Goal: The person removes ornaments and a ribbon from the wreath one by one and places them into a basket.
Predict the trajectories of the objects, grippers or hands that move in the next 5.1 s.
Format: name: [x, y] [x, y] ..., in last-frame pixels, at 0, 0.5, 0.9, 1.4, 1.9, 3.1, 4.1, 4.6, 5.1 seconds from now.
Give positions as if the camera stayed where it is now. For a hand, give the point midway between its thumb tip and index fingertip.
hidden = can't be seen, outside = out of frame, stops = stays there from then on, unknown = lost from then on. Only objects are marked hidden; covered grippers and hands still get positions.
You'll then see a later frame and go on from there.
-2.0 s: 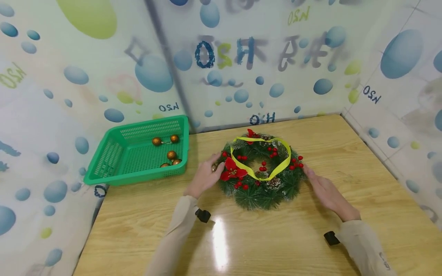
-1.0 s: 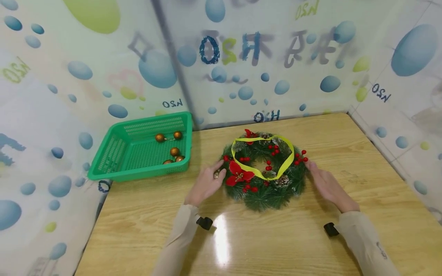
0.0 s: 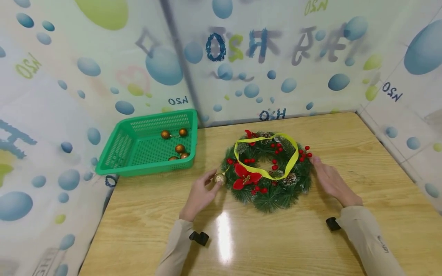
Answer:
pale gold glitter ball ornament: [220, 179] [219, 179] [218, 177] [219, 173] [221, 170] [219, 163] [218, 172] [218, 173] [218, 169]
left hand: [216, 176] [217, 180] [216, 178] [214, 173] [216, 169] [215, 163] [214, 171] stops

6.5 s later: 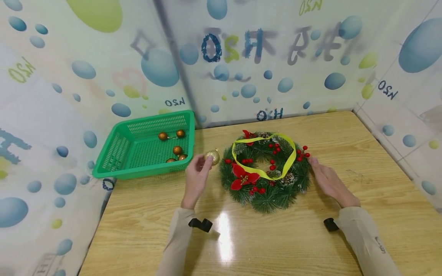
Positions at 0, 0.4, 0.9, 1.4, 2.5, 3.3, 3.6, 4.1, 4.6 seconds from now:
pale gold glitter ball ornament: [212, 158] [208, 151] [192, 144] [174, 143] [155, 140] [168, 151] stops
left hand: [207, 156] [202, 150] [187, 143] [171, 140] [152, 138] [137, 134] [140, 135] [154, 132] [185, 129]

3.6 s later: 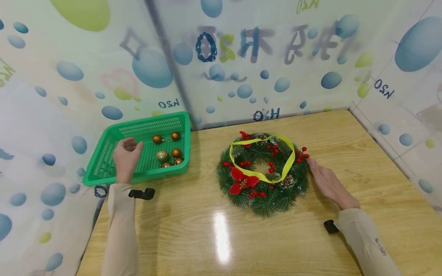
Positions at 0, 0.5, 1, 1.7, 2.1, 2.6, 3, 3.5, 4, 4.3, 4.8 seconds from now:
yellow ribbon: [264, 159] [264, 159] [264, 159] [264, 159] [264, 159] [265, 157] [264, 155] [260, 154] [254, 149] [242, 142] [218, 135]
left hand: [133, 139] [148, 136] [180, 132] [240, 142] [268, 154] [283, 162] [286, 165] [278, 152] [251, 133] [230, 123] [194, 113]

